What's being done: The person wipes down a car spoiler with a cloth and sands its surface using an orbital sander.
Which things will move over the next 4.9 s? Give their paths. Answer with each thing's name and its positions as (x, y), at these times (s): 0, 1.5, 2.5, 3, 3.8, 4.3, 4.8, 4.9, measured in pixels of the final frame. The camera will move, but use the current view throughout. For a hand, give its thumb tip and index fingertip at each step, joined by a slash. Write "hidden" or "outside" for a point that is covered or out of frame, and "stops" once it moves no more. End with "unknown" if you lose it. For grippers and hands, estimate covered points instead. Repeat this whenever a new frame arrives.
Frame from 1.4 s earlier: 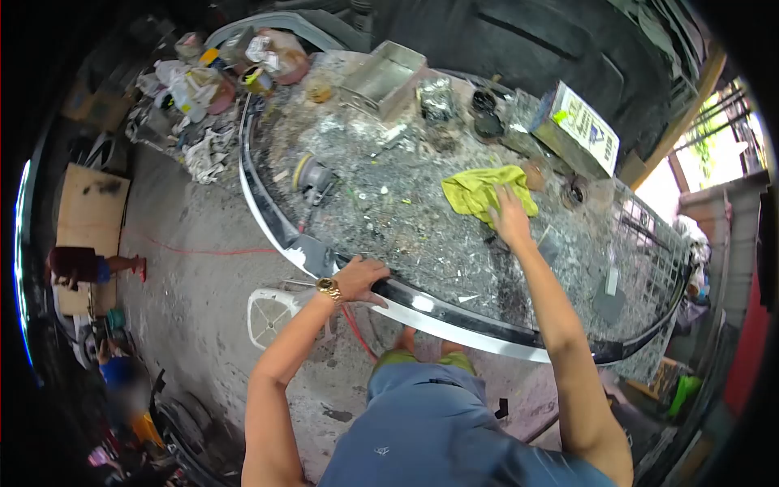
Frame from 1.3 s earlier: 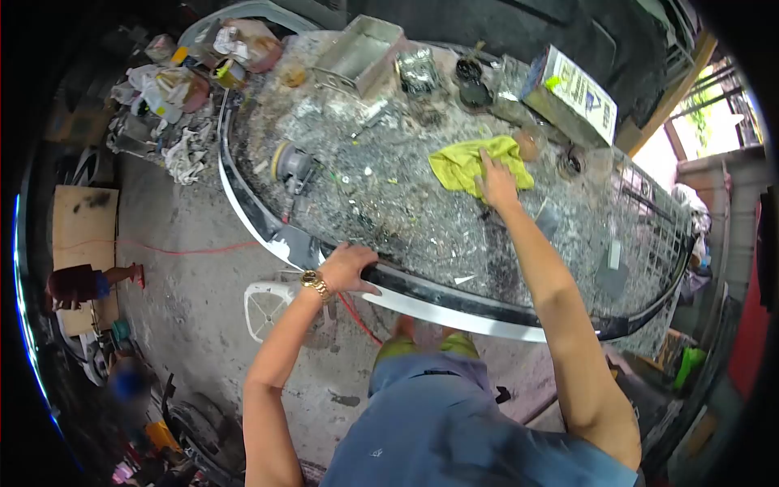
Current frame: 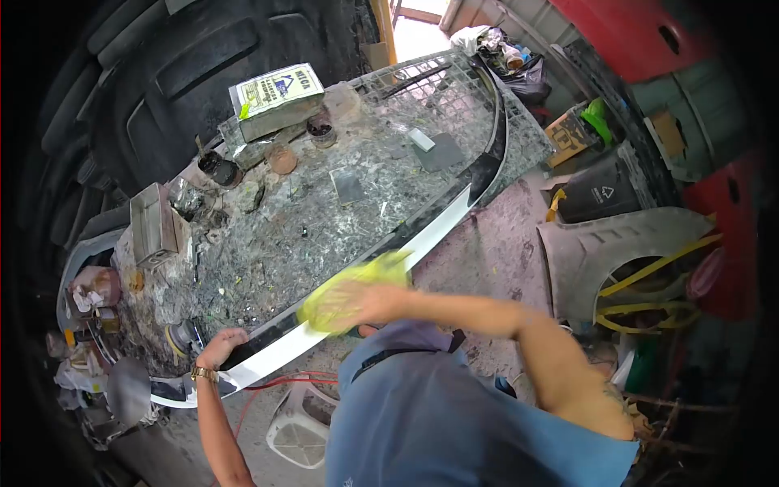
yellow cloth: (353, 292) (346, 262) (316, 325) (295, 316) (300, 297) (309, 293) (188, 331) (185, 355)
orbital sander with yellow pad: (185, 338) (185, 338) (185, 338) (197, 370) (228, 427) (306, 451) (322, 468) (319, 468)
black and white car spoiler: (314, 324) (291, 324) (255, 353) (243, 342) (246, 333) (271, 319) (279, 316) (279, 316)
left hand: (244, 336)/(246, 343) (231, 317)/(235, 320) (218, 420)/(225, 418) (206, 339)/(201, 335) (260, 423)/(251, 423) (327, 445)/(327, 444) (346, 461)/(351, 464) (346, 462)/(350, 464)
right hand: (361, 317)/(337, 316) (311, 311)/(294, 285) (273, 350)/(271, 305) (237, 326)/(259, 301) (250, 321)/(261, 288) (277, 319)/(270, 290) (155, 306)/(165, 303) (162, 341)/(165, 330)

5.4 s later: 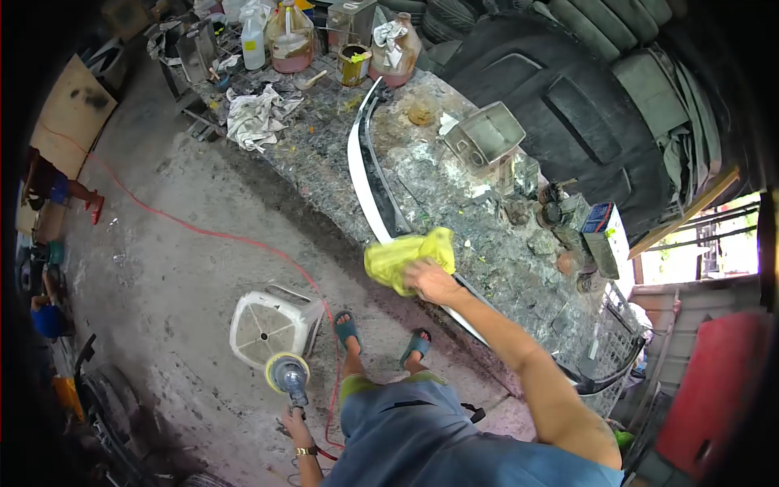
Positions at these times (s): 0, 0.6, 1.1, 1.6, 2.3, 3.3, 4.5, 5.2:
yellow cloth: (408, 257) (422, 261) (543, 394) (521, 326) (597, 437) (591, 362) (599, 308) (591, 311)
orbital sander with yellow pad: (288, 375) (295, 354) (344, 367) (399, 382) (464, 448) (554, 430) (556, 420) (608, 415)
left hand: (298, 405)/(290, 398) (297, 386)/(298, 386) (333, 388)/(335, 391) (384, 398)/(385, 403) (473, 436)/(469, 436) (555, 424)/(551, 424) (545, 441)/(539, 436) (588, 441)/(597, 425)
right hand: (419, 286)/(411, 280) (422, 289)/(411, 266) (551, 406)/(554, 393) (544, 386)/(548, 373) (621, 436)/(624, 439) (635, 375)/(638, 371) (636, 373)/(641, 358) (602, 420)/(609, 414)

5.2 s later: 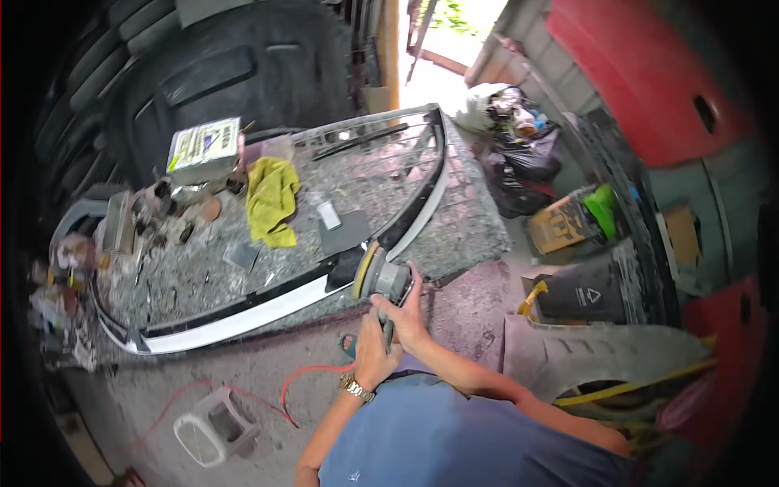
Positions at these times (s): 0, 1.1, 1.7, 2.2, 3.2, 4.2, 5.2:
orbital sander with yellow pad: (382, 278) (487, 307) (387, 317) (361, 290) (357, 285) (350, 297) (338, 306)
black and white car spoiler: (243, 314) (243, 314) (250, 314) (268, 320) stops
left hand: (396, 337)/(378, 307) (363, 389)/(358, 373) (267, 304)/(268, 294) (305, 274)/(298, 278) stops
right hand: (374, 296)/(407, 263) (509, 309)/(494, 301) (390, 321)/(404, 297) (358, 297)/(362, 276) (351, 296)/(349, 272) (350, 312)/(346, 289) (339, 323)/(331, 297)

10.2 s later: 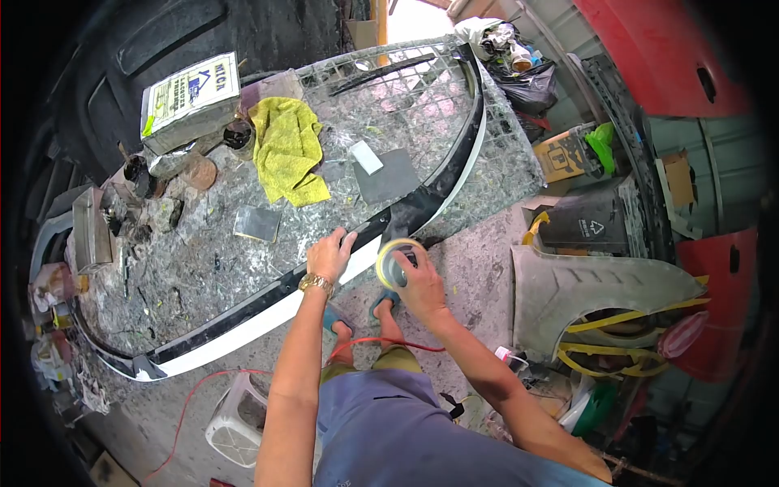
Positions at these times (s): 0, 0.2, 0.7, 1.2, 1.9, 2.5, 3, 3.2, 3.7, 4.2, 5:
orbital sander with yellow pad: (399, 264) (397, 263) (404, 258) (405, 257) (413, 250) (432, 229) (458, 246) (472, 274) (487, 258) (447, 224) (421, 235)
black and white car spoiler: (292, 293) (292, 292) (291, 293) (291, 293) (293, 291) (291, 291) (290, 291) (291, 291) (322, 287) (322, 287) (289, 279)
left hand: (355, 232)/(342, 239) (355, 231)/(343, 238) (355, 231)/(342, 237) (355, 231)/(343, 236) (354, 230)/(342, 237) (355, 229)/(340, 239) (354, 230)/(340, 238) (354, 231)/(339, 237) (409, 266)/(399, 256) (472, 278)/(466, 280) (368, 248)/(353, 221)
right hand: (397, 280)/(394, 251) (395, 281)/(394, 252) (400, 276)/(397, 247) (407, 272)/(397, 246) (407, 266)/(404, 239) (426, 235)/(421, 210) (454, 258)/(475, 230) (469, 281)/(490, 259) (500, 256)/(496, 245) (458, 207)/(452, 205) (422, 233)/(431, 206)

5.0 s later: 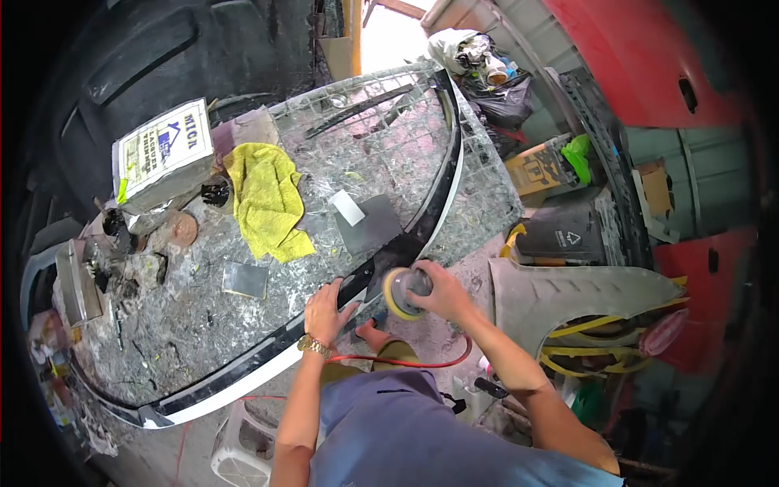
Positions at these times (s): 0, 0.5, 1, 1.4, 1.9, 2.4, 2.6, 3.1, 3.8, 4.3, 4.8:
orbital sander with yellow pad: (408, 292) (405, 270) (404, 260) (398, 249) (400, 265) (396, 254) (397, 254) (399, 249) (401, 250) (402, 258) (402, 262)
right hand: (409, 290)/(415, 263) (402, 285)/(394, 257) (402, 274)/(392, 248) (395, 266)/(387, 238) (401, 281)/(392, 252) (395, 270)/(394, 238) (395, 270)/(395, 237) (392, 266)/(394, 234) (394, 264)/(395, 235) (394, 275)/(398, 247) (395, 279)/(399, 249)

